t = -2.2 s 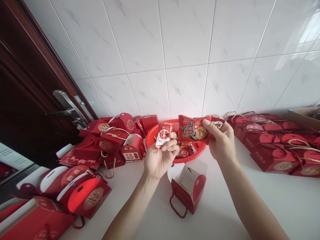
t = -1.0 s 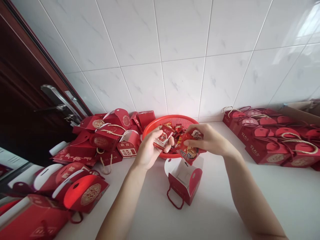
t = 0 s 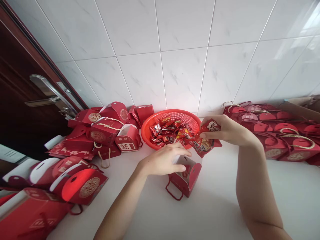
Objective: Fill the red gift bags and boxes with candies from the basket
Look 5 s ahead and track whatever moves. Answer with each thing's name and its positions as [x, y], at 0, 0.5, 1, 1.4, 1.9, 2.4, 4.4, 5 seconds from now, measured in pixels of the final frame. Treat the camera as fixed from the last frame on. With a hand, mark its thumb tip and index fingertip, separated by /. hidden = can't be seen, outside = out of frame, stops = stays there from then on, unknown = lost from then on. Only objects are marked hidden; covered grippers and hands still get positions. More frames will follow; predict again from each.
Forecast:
red gift box with cord handles: [185, 177] [185, 177] [185, 177] [185, 177] [185, 177] [184, 177] [172, 190] [187, 188]
large red biscuit packet: [202, 144] [177, 138] [169, 136] [173, 136] [190, 149] [183, 172] hidden hidden
small red snack packet with white label: [213, 127] [198, 132] [187, 153] [185, 175] [185, 175] hidden hidden hidden
left hand: [187, 165]/[194, 156] [177, 142]/[177, 130] [167, 138]/[164, 125] [172, 140]/[172, 128] [180, 158]/[177, 154] [171, 174]/[172, 162] [179, 200]/[180, 172] [183, 180]/[185, 171]
right hand: [199, 136]/[202, 132] [187, 123]/[190, 129] [180, 154]/[184, 156] [187, 147]/[180, 140] [190, 143]/[194, 142] [182, 164]/[177, 165] [183, 198]/[183, 195] [189, 184]/[189, 185]

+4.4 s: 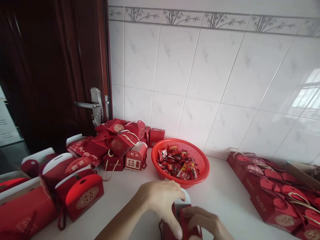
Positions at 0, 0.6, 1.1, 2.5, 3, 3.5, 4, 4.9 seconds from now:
red gift box with cord handles: [182, 221] [195, 227] [207, 218] [204, 220] [203, 224] [225, 217] [233, 225] outside
left hand: outside/[186, 208] [188, 220]/[190, 209] [191, 209]/[198, 200] [196, 221]/[186, 207] [183, 217]/[177, 208] [215, 202]/[211, 178] [231, 216]/[224, 182] outside
right hand: [191, 237]/[188, 238] [197, 224]/[196, 227] [201, 216]/[206, 216] [211, 206]/[208, 209] [202, 219]/[200, 217] [207, 189]/[207, 194] [226, 194]/[225, 195] outside

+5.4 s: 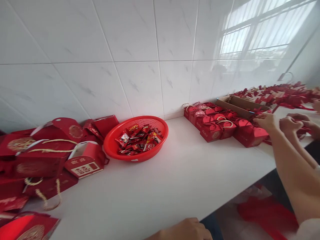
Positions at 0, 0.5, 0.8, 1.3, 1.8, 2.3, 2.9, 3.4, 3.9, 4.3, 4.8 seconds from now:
red gift box with round gold emblem: [27, 229] [27, 229] [27, 229] outside [140, 187] [146, 191] [147, 185] [149, 185] stops
left hand: outside [155, 183]/[162, 179] outside [22, 225]/[25, 217] [134, 174]/[142, 171] [143, 189]/[149, 173] [145, 178]/[148, 161] [124, 193]/[137, 167] [129, 190]/[133, 167] [137, 179]/[139, 168] [140, 153]/[143, 145]

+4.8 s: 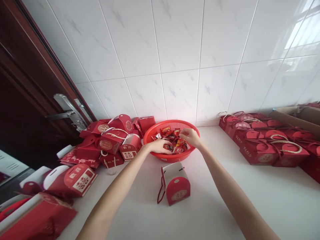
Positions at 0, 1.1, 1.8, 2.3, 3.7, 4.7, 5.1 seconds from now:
left hand: [170, 153]/[173, 146] [177, 139]/[171, 141] [165, 143]/[172, 142] [170, 158]/[175, 151] [179, 146]/[178, 136] [171, 127]/[171, 137] [172, 157]/[177, 150]
right hand: [180, 134]/[181, 136] [181, 146]/[176, 141] [185, 144]/[177, 140] [185, 141]/[178, 136] [184, 129]/[182, 128] [178, 129]/[180, 132] [181, 126]/[184, 129]

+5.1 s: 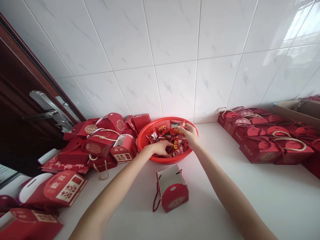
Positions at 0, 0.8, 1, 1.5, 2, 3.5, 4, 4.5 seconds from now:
bunch of red and silver candy packets: [178, 125] [177, 125] [178, 125] [179, 124] [177, 132] stops
left hand: [169, 158]/[174, 151] [171, 153]/[171, 154] [170, 157]/[169, 155] [174, 155]/[171, 157] [177, 141]/[175, 144] [168, 136]/[165, 143] [170, 131]/[166, 136] [169, 126]/[172, 126]
right hand: [177, 126]/[181, 128] [178, 126]/[180, 127] [178, 125]/[182, 128] [179, 125]/[182, 127] [177, 125]/[180, 124] [175, 127]/[175, 128] [174, 128]/[176, 128] [172, 133]/[175, 129]

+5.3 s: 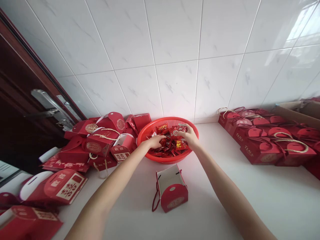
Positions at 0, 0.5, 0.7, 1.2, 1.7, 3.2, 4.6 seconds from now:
bunch of red and silver candy packets: [180, 131] [180, 131] [180, 131] [179, 131] [179, 131] [182, 140] [205, 135]
red candy with gold print: hidden hidden hidden hidden [164, 134] [153, 158] hidden
flat red candy packet: hidden hidden hidden hidden hidden [219, 221] [229, 212]
left hand: [160, 147]/[167, 139] [164, 154]/[171, 145] [169, 149]/[170, 147] [171, 138]/[170, 137] [170, 135]/[171, 132] [160, 159]/[165, 157] [224, 223]/[221, 227]
right hand: [176, 133]/[178, 127] [175, 134]/[176, 127] [175, 134]/[176, 127] [176, 132]/[176, 128] [174, 133]/[177, 130] [171, 153]/[173, 143] [191, 144]/[195, 136]

